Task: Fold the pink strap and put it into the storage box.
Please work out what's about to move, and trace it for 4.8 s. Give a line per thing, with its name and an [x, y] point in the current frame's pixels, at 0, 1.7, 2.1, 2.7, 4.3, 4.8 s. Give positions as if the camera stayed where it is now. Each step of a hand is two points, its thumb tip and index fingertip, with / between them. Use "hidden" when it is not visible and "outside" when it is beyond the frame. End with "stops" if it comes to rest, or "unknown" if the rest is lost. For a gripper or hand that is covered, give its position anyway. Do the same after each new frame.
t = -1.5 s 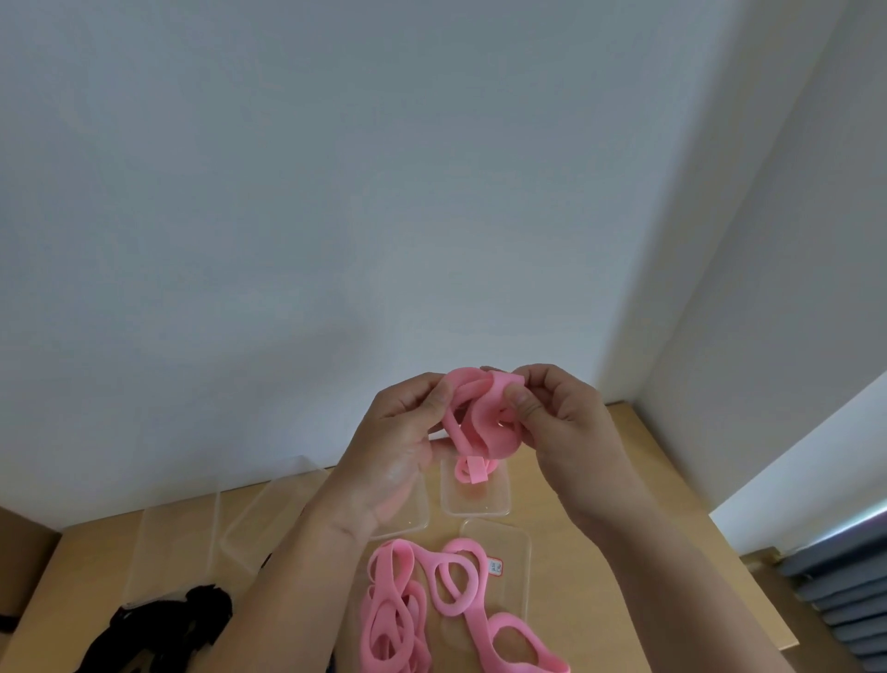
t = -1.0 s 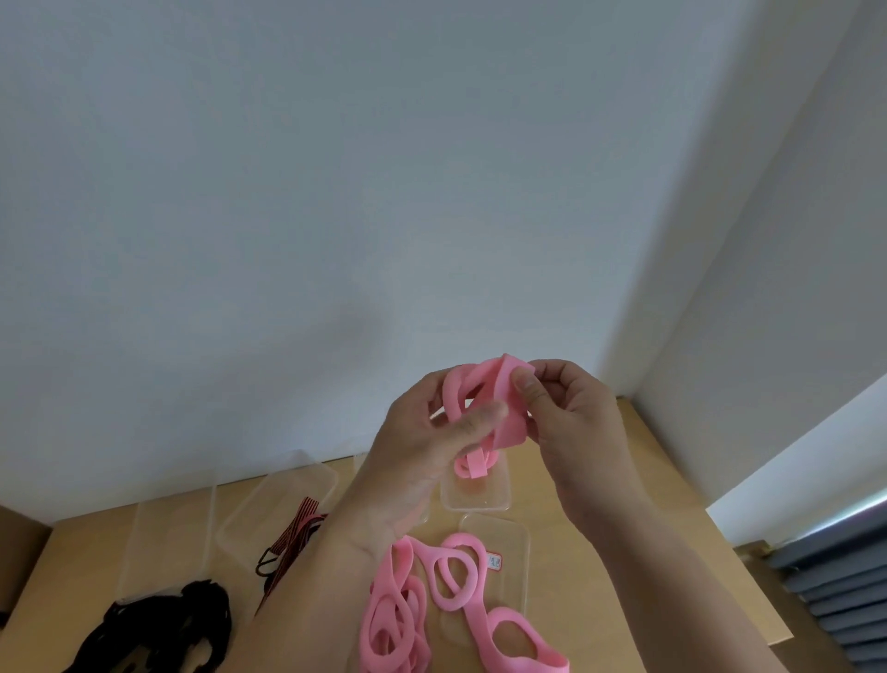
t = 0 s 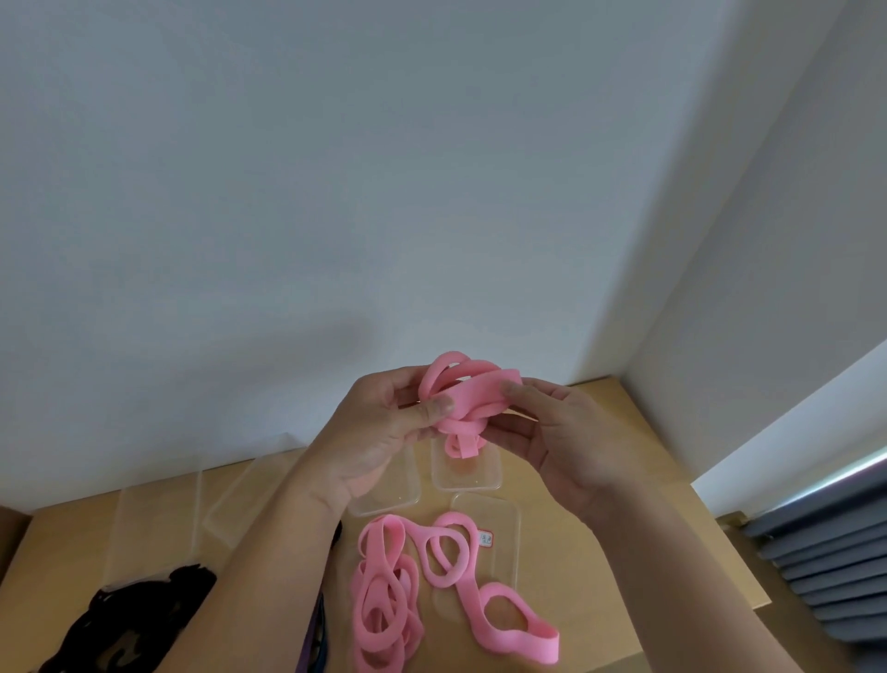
pink looped rubber strap: [467, 393] [466, 452] [476, 447] [462, 468] stops
right hand: [501, 388]/[481, 388] [446, 486]/[463, 507] [460, 487]/[464, 498] [479, 433]/[490, 405] outside/[547, 636] [508, 621]/[506, 624]

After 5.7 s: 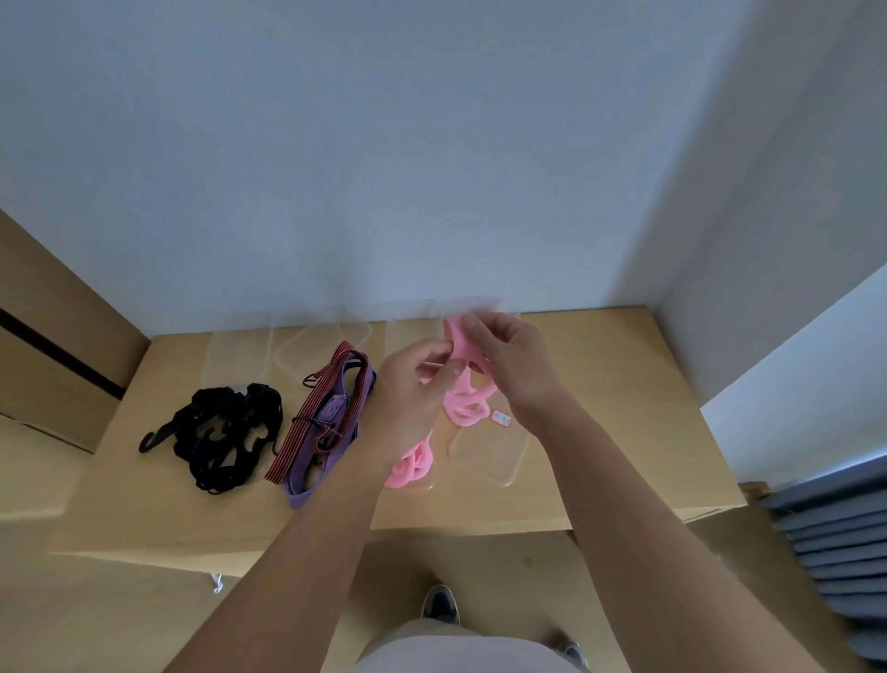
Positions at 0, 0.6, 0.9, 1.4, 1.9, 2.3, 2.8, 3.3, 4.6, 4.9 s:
pink looped rubber strap: [464, 361] [468, 326] [486, 312] [492, 275] [511, 278] [525, 275] [509, 266] [499, 259] [470, 272] [462, 266]
left hand: [460, 360]/[470, 361] [456, 292]/[463, 285] [477, 256]/[482, 247] [472, 215]/[487, 204] [499, 214]/[492, 195] [512, 307]/[519, 281] [505, 279]/[512, 280] [487, 263]/[508, 257] [477, 258]/[485, 225] [463, 246]/[465, 219]
right hand: [466, 319]/[457, 332] [467, 277]/[481, 282] [499, 258]/[492, 248] [510, 208]/[499, 209] [533, 210]/[520, 213] [542, 194]/[537, 197] [529, 187]/[528, 184] [524, 261]/[515, 238] [502, 312]/[500, 246] [495, 361]/[464, 293]

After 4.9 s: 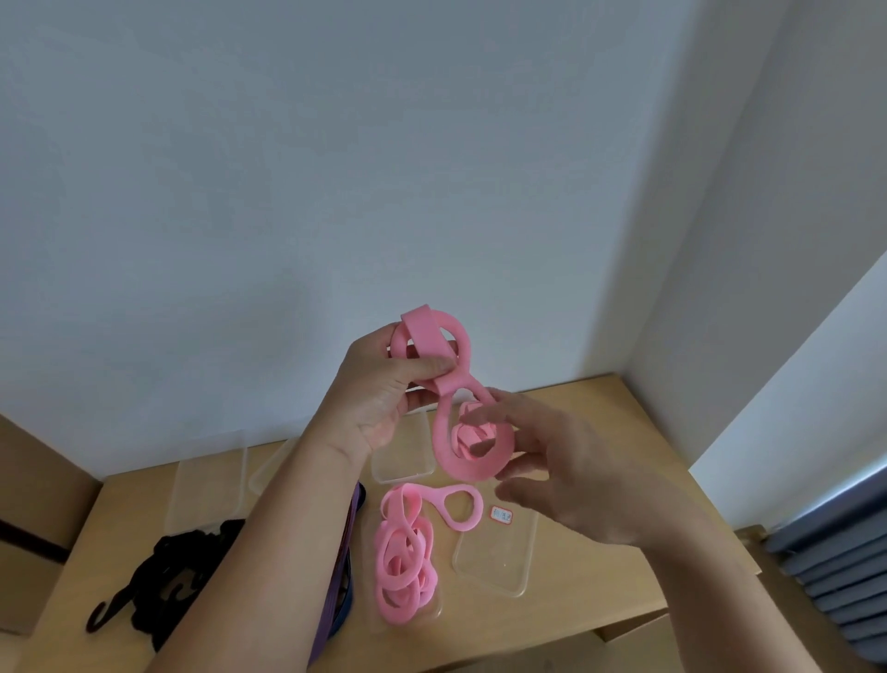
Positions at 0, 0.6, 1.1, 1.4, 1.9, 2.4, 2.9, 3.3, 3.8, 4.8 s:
pink looped rubber strap: [449, 382] [481, 408] [499, 423] [498, 432] [494, 436] [502, 447] [492, 428] [472, 427] [472, 420] [456, 453]
left hand: [450, 368]/[448, 340] [498, 420]/[487, 402] [502, 441]/[514, 416] [504, 450]/[503, 420] [508, 455]/[511, 418] [515, 454]/[519, 426] [501, 454]/[512, 411] [495, 440]/[495, 409] [450, 391]/[480, 397] [451, 446]/[453, 426]
right hand: [501, 486]/[462, 421] [494, 379]/[493, 387] [509, 369]/[510, 394] [509, 375]/[504, 397] [508, 375]/[516, 403] [511, 390]/[512, 422] [534, 358]/[540, 384] [476, 422]/[480, 408] [488, 405]/[485, 405] [479, 435]/[466, 440]

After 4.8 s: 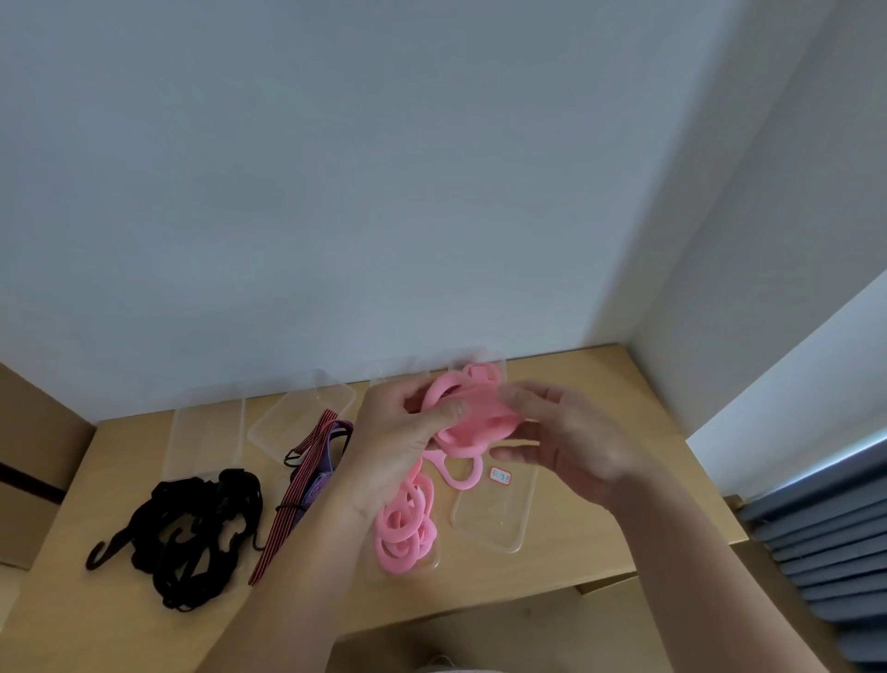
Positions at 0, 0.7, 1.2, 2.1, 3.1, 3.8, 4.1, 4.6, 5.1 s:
pink looped rubber strap: [471, 412] [488, 405] [491, 359] [492, 361] [458, 370] stops
pink looped rubber strap: [402, 515] [402, 515] [402, 515] [402, 515] [402, 515] [397, 509] [401, 505] [401, 458] [397, 443]
left hand: [464, 405]/[467, 385] [464, 410]/[483, 388] [470, 353]/[477, 347] [467, 363]/[468, 366] [370, 429]/[356, 422] [377, 489]/[373, 505] [383, 486]/[383, 497] [395, 435]/[399, 430] [398, 402]/[402, 403]
right hand: [497, 395]/[481, 399] [503, 418]/[506, 414] [492, 380]/[494, 381] [484, 392]/[482, 399] [411, 414]/[426, 401] [409, 486]/[416, 496] [403, 487]/[405, 482] [406, 432]/[395, 424] [404, 401]/[399, 406]

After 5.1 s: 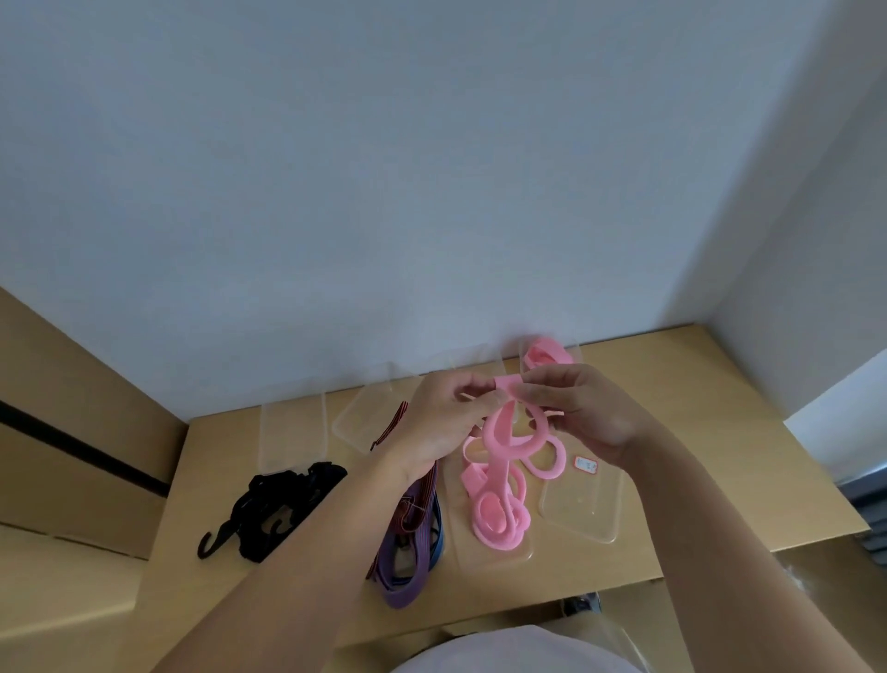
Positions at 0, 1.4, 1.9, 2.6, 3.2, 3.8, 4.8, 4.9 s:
pink looped rubber strap: [504, 433] [481, 355] [472, 343] [460, 324] [436, 311] [439, 348] [385, 317] [378, 317]
left hand: [505, 391]/[509, 392] [470, 302]/[476, 289] [461, 292]/[454, 282] [461, 344]/[464, 321] [437, 304]/[448, 321] [413, 296]/[441, 299] [384, 298]/[376, 274] [384, 307]/[374, 276]
right hand: [514, 390]/[508, 395] [496, 299]/[496, 304] [483, 277]/[467, 274] [468, 246]/[456, 255] [445, 262]/[431, 264] [455, 335]/[440, 332] [422, 385]/[413, 343] [406, 372]/[401, 330]

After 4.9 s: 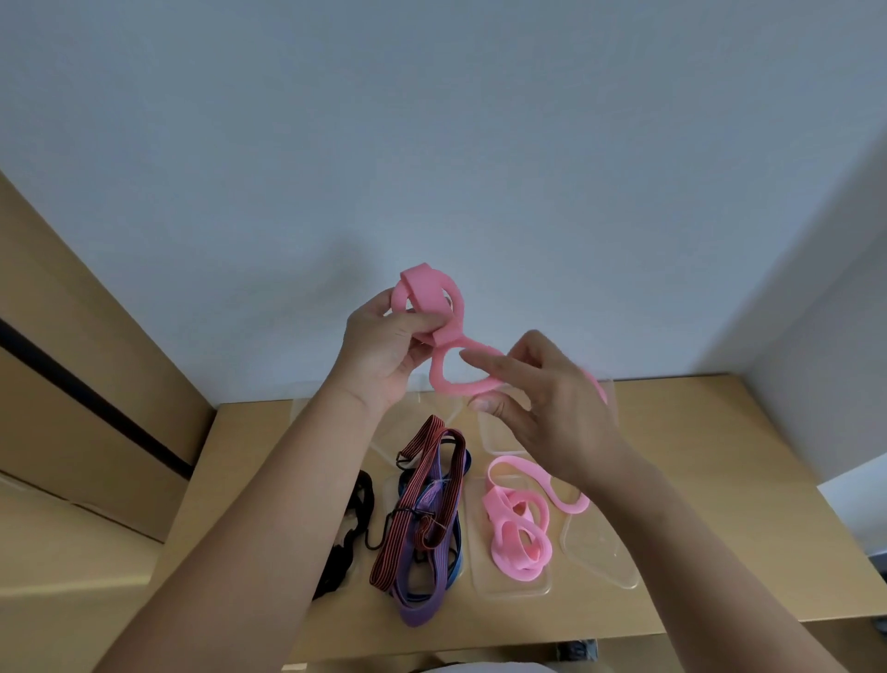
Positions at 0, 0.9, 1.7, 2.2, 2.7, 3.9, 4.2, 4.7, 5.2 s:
pink looped rubber strap: [443, 333] [477, 358] [468, 377] [477, 369] [480, 378] [525, 366] [536, 366] [536, 381] [518, 402]
left hand: [448, 323]/[441, 293] [461, 376]/[487, 351] [465, 401]/[488, 360] [466, 364]/[494, 355] [458, 356]/[485, 359] [510, 367]/[510, 349] [511, 364]/[521, 350] [530, 376]/[520, 369] [503, 390]/[500, 376]
right hand: [472, 393]/[468, 350] [483, 315]/[483, 329] [486, 337]/[495, 357] [477, 364]/[478, 351] [497, 359]/[491, 356] [543, 353]/[532, 359] [557, 358]/[545, 361] [554, 378]/[551, 379] [538, 433]/[533, 431]

